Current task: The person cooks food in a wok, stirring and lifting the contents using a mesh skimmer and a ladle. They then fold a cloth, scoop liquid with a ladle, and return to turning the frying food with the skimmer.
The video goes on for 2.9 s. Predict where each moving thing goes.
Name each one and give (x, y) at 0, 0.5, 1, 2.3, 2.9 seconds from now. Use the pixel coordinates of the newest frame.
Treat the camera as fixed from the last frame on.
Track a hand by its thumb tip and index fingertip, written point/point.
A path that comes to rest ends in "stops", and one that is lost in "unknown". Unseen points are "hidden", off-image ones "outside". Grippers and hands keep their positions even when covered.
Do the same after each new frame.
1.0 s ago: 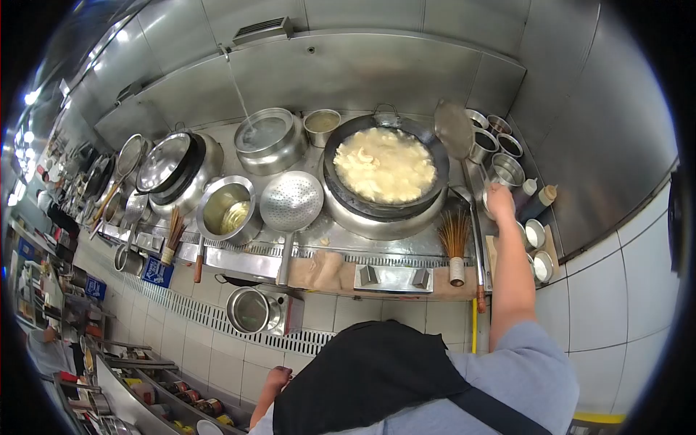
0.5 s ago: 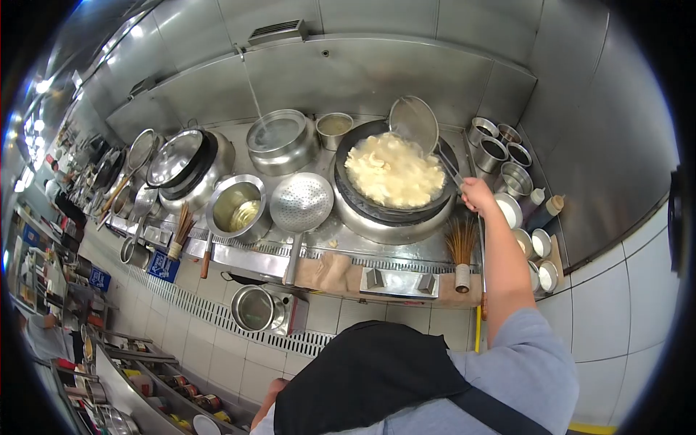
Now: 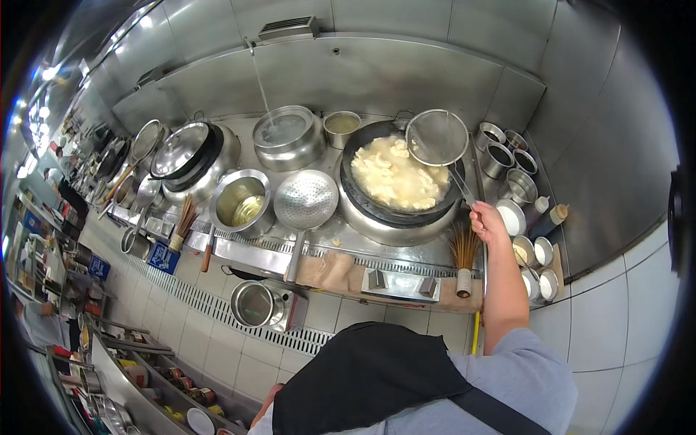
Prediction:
long-handled mesh skimmer: (438, 140) (416, 137) (408, 131) (423, 136) (421, 151)
left hand: (292, 386)/(289, 385) (294, 370)/(291, 370) (294, 382)/(291, 380) (290, 376)/(288, 378) (287, 383)/(285, 382)
right hand: (475, 205)/(472, 204) (469, 198)/(465, 197) (472, 216)/(470, 205) (475, 194)/(472, 190) (493, 236)/(489, 230)

